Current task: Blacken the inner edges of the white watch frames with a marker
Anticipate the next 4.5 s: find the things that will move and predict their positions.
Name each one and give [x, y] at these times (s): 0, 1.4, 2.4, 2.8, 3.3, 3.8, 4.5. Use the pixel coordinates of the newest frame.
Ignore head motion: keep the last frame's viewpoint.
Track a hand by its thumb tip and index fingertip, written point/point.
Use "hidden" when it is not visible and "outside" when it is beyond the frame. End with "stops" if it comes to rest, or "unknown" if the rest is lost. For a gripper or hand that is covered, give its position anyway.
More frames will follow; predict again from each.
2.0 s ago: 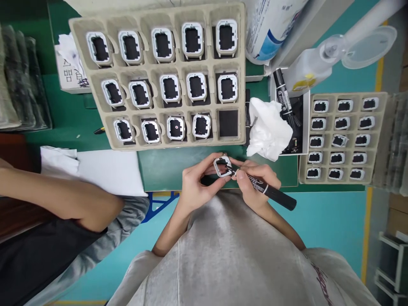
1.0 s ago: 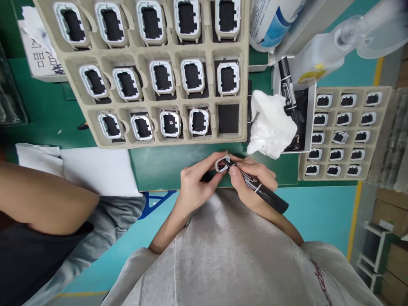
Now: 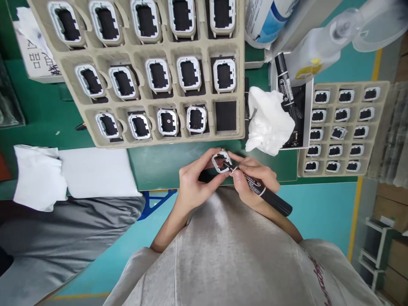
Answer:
black marker pen: [263, 191] [258, 191] [270, 184] [273, 178] [272, 177] [271, 175] [270, 175]
white watch frame: [222, 162] [221, 161] [217, 161] [215, 155] [226, 116] stops
white watch frame: [90, 81] [90, 81] [90, 81] [90, 81] [90, 81] [101, 78] [78, 70]
left hand: [229, 172]/[223, 151] [224, 170]/[222, 150] [225, 168]/[221, 149] [227, 160]/[217, 132] [227, 124]/[232, 95] [111, 83]/[102, 66] [97, 84]/[84, 52]
right hand: [231, 172]/[236, 173] [226, 170]/[231, 172] [246, 166]/[252, 168] [254, 160]/[257, 165] [252, 158]/[257, 163] stops

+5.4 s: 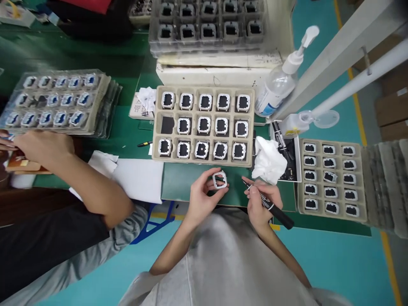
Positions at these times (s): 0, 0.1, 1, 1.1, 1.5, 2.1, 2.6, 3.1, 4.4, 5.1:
black marker pen: [268, 203] [266, 205] [256, 209] [255, 209] [255, 209] [252, 209] [253, 210] [254, 211] [255, 210] [264, 208]
white watch frame: [219, 179] [223, 182] [228, 186] stops
left hand: [230, 188]/[221, 172] [231, 189]/[224, 175] [228, 189]/[230, 181] [228, 189]/[231, 181] [229, 189]/[230, 181] [228, 190]/[228, 182] [228, 190]/[228, 182] [229, 190]/[228, 183] [230, 190]/[230, 183] [237, 195]/[230, 179]
right hand: [248, 187]/[254, 191] [245, 188]/[251, 191] [234, 189]/[236, 193] [234, 189]/[236, 192] [234, 189]/[234, 191] [233, 190]/[233, 193] [233, 190]/[233, 194] [232, 190]/[233, 193] [233, 188]/[233, 193] [239, 190]/[243, 193]

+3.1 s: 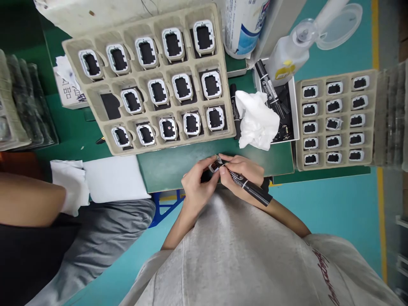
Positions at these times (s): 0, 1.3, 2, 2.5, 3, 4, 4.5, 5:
black marker pen: [246, 184] [248, 183] [256, 181] [252, 177] [250, 176] [254, 186] [253, 185] [262, 175]
white watch frame: [215, 164] [216, 165] [217, 164] [216, 162] [217, 164] [216, 161] [213, 160] [161, 148]
left hand: [218, 166]/[215, 159] [218, 166]/[216, 159] [227, 170]/[215, 155] [222, 168]/[216, 152] [225, 168]/[215, 154] [222, 168]/[219, 150] [219, 166]/[216, 152] [183, 151]/[158, 130]
right hand: [219, 167]/[218, 172] [219, 164]/[221, 170] [225, 166]/[229, 169] [223, 163]/[226, 167] [223, 163]/[226, 165] [225, 176]/[230, 175] [225, 173]/[230, 173] [237, 164]/[244, 166]

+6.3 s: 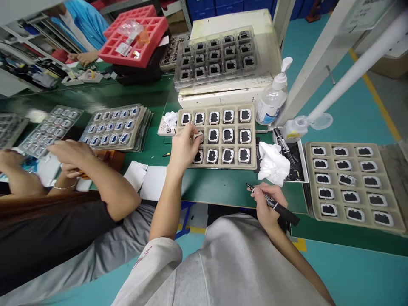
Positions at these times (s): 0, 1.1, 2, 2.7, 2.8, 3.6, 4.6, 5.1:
black marker pen: [273, 203] [262, 204] [262, 205] [262, 206] [262, 206] [262, 206] [263, 205] [266, 205]
white watch frame: [198, 136] [237, 186] stops
left hand: [198, 138]/[196, 136] [241, 194]/[237, 181] [239, 192]/[238, 184] [239, 193]/[238, 184] [238, 193]/[239, 184] [238, 192]/[239, 184] [238, 193]/[239, 184] [246, 198]/[238, 182]
right hand: [255, 189]/[258, 193] [243, 189]/[244, 191] [244, 188]/[244, 192] [243, 189]/[242, 191] [243, 190]/[242, 192] [243, 189]/[244, 192] [243, 189]/[244, 192] [245, 190]/[248, 194]

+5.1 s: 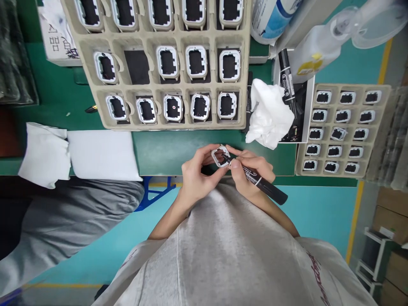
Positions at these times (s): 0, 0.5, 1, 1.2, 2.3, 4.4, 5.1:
black marker pen: [258, 180] [258, 177] [255, 177] [254, 177] [253, 177] [264, 174] [263, 173]
left hand: [230, 166]/[220, 147] [229, 166]/[220, 148] [222, 162]/[222, 147] [220, 162]/[223, 148] [221, 160]/[225, 149] [226, 167]/[213, 143] [223, 160]/[215, 144]
right hand: [230, 161]/[234, 165] [229, 159]/[234, 163] [226, 158]/[230, 161] [228, 156]/[229, 161] [226, 156]/[228, 162] [241, 159]/[246, 156] [242, 156]/[248, 156]

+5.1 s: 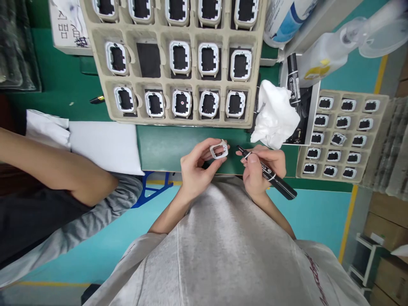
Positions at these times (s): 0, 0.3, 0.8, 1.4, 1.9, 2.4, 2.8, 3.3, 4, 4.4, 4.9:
white watch frame: [219, 150] [220, 152] [215, 154] [212, 152] [203, 163] [197, 159] [153, 61] [154, 54] hidden hidden hidden
left hand: [228, 159]/[220, 143] [229, 164]/[220, 143] [226, 168]/[213, 146] [224, 167]/[212, 143] [218, 187]/[199, 147] [214, 180]/[195, 139] [166, 79]/[150, 38] [161, 64]/[163, 39] [189, 66]/[187, 48] [188, 67]/[185, 53] [188, 64]/[195, 50]

